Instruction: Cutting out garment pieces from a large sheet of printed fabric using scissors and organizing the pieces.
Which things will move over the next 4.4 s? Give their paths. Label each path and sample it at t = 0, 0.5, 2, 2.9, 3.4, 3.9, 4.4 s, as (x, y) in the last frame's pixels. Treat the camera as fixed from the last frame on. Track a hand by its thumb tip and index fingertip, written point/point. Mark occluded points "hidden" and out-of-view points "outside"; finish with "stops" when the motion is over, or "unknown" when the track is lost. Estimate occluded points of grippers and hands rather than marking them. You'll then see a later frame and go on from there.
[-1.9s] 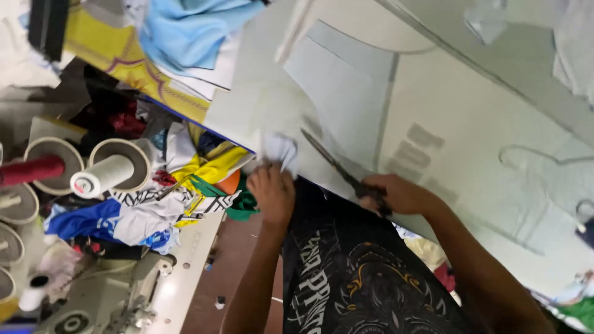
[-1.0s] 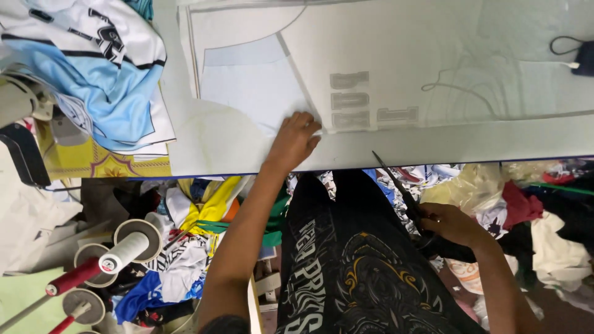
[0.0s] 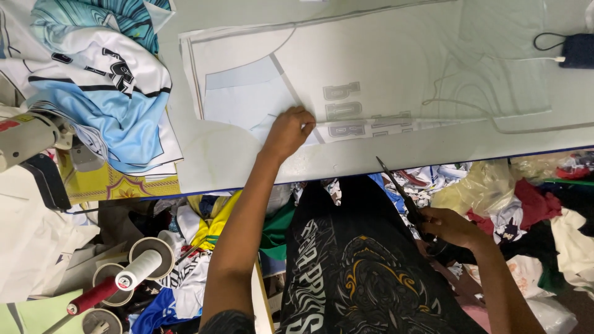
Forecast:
black-handled scissors: (408, 201) (402, 203) (393, 205) stops
left hand: (311, 125)/(314, 126) (311, 143)/(310, 143) (295, 136)/(296, 136) (294, 134)/(296, 133) (294, 133)/(296, 133) (294, 107)/(296, 106) (295, 89)/(297, 89)
right hand: (422, 225)/(417, 213) (413, 228)/(407, 222) (409, 233)/(402, 223) (412, 236)/(402, 220) (410, 232)/(399, 219) (415, 233)/(403, 221) (411, 232)/(403, 222)

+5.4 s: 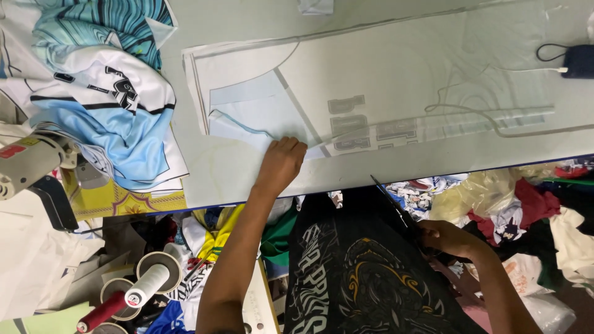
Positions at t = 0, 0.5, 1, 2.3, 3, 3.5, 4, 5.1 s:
black-handled scissors: (403, 213) (404, 212) (418, 223) (318, 1) outside (504, 51) hidden outside
white and pale blue lettered jersey panel: (364, 88) (362, 91) (364, 91) (361, 78) (352, 82) stops
left hand: (302, 151)/(302, 154) (304, 163)/(306, 159) (379, 161)/(381, 152) (301, 152)/(281, 149) (300, 144)/(275, 150) (303, 143)/(274, 150) (303, 136)/(275, 142) (300, 142)/(275, 147)
right hand: (423, 242)/(412, 234) (425, 240)/(414, 230) (437, 249)/(429, 239) outside/(341, 1) outside (586, 1)/(570, 4) outside outside

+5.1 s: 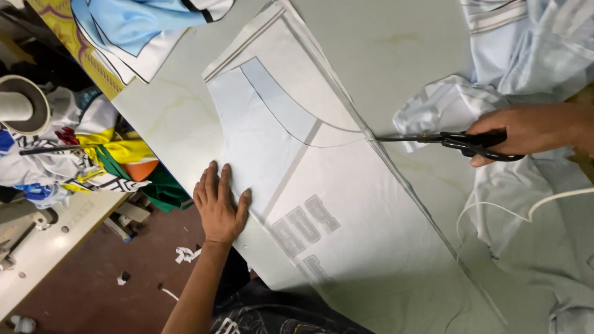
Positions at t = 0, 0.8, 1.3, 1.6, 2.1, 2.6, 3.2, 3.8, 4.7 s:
black-handled scissors: (447, 139) (433, 133) (431, 132) (433, 130) (422, 135) (417, 138) (417, 137) (411, 138) (398, 142)
right hand: (474, 165)/(477, 158) (470, 154)/(470, 145) (468, 153)/(467, 144) (466, 149)/(464, 143) (458, 157)/(452, 147) (451, 159)/(445, 150) (451, 160)/(456, 150) (438, 164)/(452, 150) (424, 172)/(442, 161)

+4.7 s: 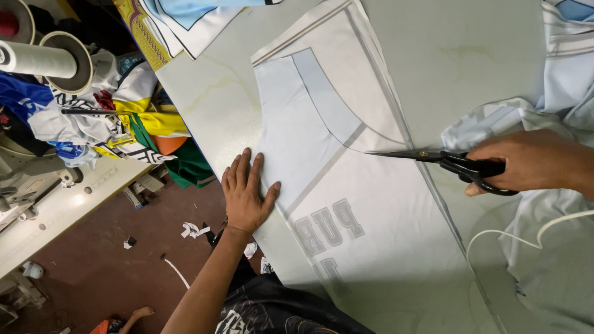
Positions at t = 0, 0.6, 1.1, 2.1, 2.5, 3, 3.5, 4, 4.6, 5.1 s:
black-handled scissors: (444, 159) (445, 160) (433, 164) (426, 172) (420, 170) (415, 175) (408, 178) (398, 181) (389, 184) (380, 180)
right hand: (466, 194)/(488, 185) (469, 193)/(484, 188) (455, 199)/(476, 188) (444, 202)/(468, 196) (441, 201)/(459, 196) (435, 207)/(449, 202) (420, 213)/(444, 203) (406, 214)/(432, 207) (389, 218)/(417, 206) (377, 215)/(403, 208)

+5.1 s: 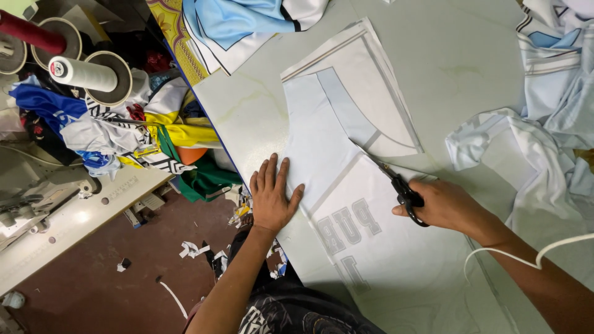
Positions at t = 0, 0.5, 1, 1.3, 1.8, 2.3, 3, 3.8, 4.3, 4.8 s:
black-handled scissors: (395, 181) (385, 179) (377, 173) (375, 176) (373, 175) (366, 168) (359, 158) (351, 144) (347, 136) (343, 131)
right hand: (395, 212)/(417, 205) (382, 206)/(404, 205) (373, 202)/(396, 200) (373, 202)/(394, 203) (373, 200)/(390, 203) (360, 194)/(382, 197) (354, 182)/(373, 190) (342, 163)/(363, 175) (336, 150)/(357, 164) (333, 142)/(353, 157)

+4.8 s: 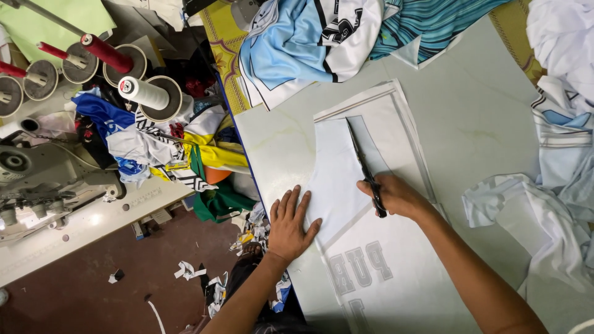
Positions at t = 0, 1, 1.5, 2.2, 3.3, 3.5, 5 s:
black-handled scissors: (368, 173) (394, 130) (389, 114) (386, 116) (379, 112) (379, 110) (498, 195)
right hand: (357, 182)/(374, 199) (405, 148)/(416, 147) (407, 131)/(416, 127) (403, 133)/(417, 125) (395, 127)/(405, 122) (395, 125)/(407, 119) (514, 234)/(509, 217)

